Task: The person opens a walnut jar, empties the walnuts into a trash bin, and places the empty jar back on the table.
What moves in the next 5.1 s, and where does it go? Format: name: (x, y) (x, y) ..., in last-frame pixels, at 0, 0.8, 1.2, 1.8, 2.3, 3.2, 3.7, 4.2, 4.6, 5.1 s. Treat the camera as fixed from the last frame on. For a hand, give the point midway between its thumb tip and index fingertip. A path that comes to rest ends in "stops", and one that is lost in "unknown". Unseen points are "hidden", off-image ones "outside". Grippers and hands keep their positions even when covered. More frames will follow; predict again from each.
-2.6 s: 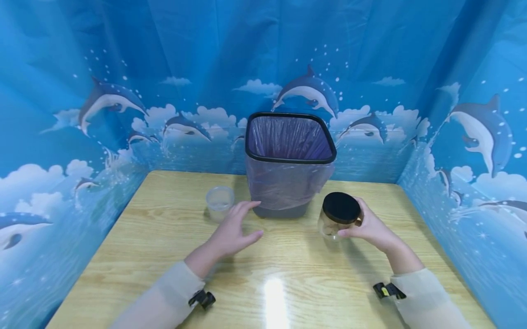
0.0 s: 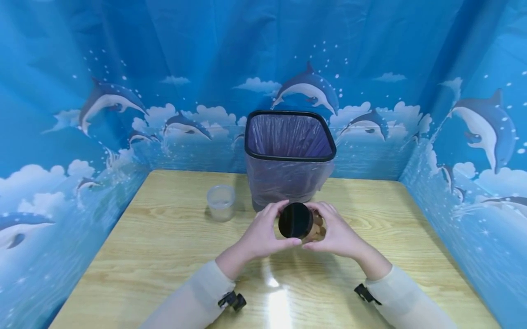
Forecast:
black jar lid: (295, 221) (287, 223) (282, 220) (279, 218) (278, 223) (277, 223) (276, 212) (279, 214) (279, 219) (280, 219)
bunch of walnuts: (315, 228) (310, 227) (308, 223) (305, 224) (304, 226) (302, 228) (301, 223) stops
left hand: (293, 220) (290, 225) (286, 222) (282, 219) (283, 221) (283, 222) (280, 209) (277, 208) (284, 221) (283, 219)

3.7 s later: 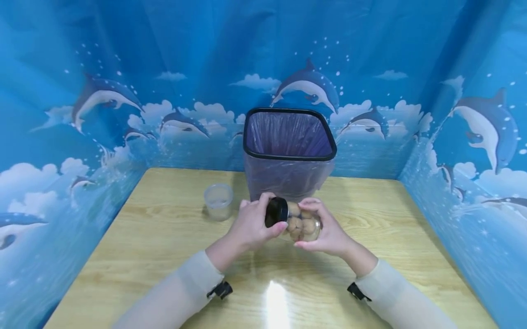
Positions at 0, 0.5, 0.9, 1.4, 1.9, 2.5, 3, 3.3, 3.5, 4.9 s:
black jar lid: (276, 212) (279, 215) (278, 220) (279, 219) (280, 218) (280, 222) (277, 222) stops
left hand: (279, 210) (277, 208) (283, 221) (283, 220) (280, 218) (284, 223) (282, 222) stops

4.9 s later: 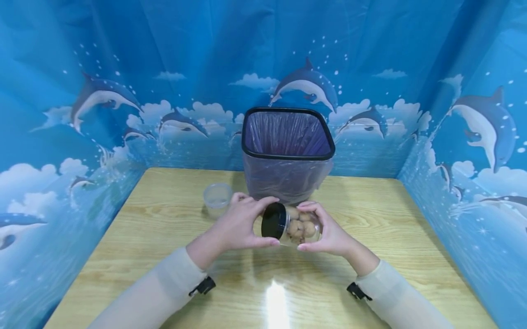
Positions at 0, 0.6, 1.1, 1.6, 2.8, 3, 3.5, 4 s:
black jar lid: (273, 221) (271, 220) (272, 218) (270, 216) (252, 231) (252, 234) (246, 241) (242, 241)
left hand: (278, 221) (275, 219) (275, 214) (270, 212) (254, 231) (253, 234) (248, 241) (243, 239)
right hand: (299, 228) (299, 228) (302, 228) (306, 226) stops

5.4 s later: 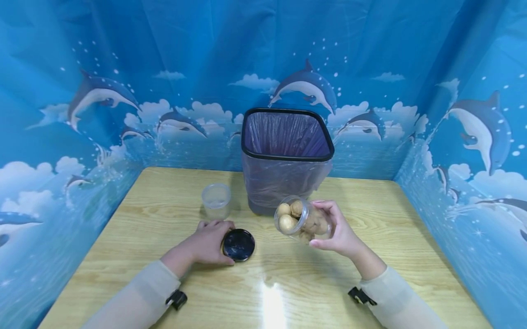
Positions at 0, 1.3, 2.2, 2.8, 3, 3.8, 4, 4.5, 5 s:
clear plastic jar: (304, 220) (305, 218) (307, 218) (308, 217) (308, 217) (313, 215) (316, 213) (326, 199) (351, 172)
bunch of walnuts: (301, 220) (303, 218) (306, 218) (306, 217) (306, 217) (311, 214) (314, 212) (324, 198) (349, 171)
left hand: (234, 246) (233, 244) (239, 192) (246, 165) (249, 159) (259, 149) stops
right hand: (311, 223) (314, 222) (316, 222) (317, 221) (317, 221) (321, 219) (325, 216) (335, 204) (361, 173)

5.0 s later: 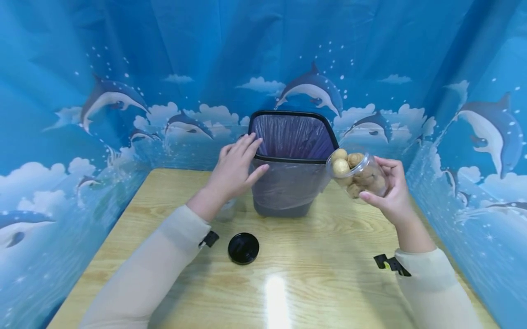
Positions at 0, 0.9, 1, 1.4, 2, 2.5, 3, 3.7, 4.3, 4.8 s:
clear plastic jar: (357, 174) (363, 138) (362, 137) (364, 134) (359, 135) (356, 133) (353, 134) (350, 135) stops
bunch of walnuts: (355, 173) (360, 140) (360, 139) (359, 136) (358, 137) (354, 135) (352, 136) (348, 137) (345, 137) (343, 137)
right hand: (367, 175) (370, 139) (369, 138) (368, 135) (364, 134) (358, 131) (354, 130) (349, 130) stops

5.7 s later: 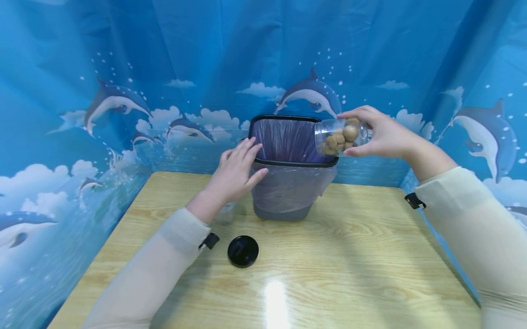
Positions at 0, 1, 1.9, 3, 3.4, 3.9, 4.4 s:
clear plastic jar: (341, 136) (338, 135) (335, 134) (333, 132) (335, 131) (336, 130) (337, 122)
right hand: (340, 134) (336, 134) (334, 133) (332, 131) (335, 131) (337, 130) (336, 123)

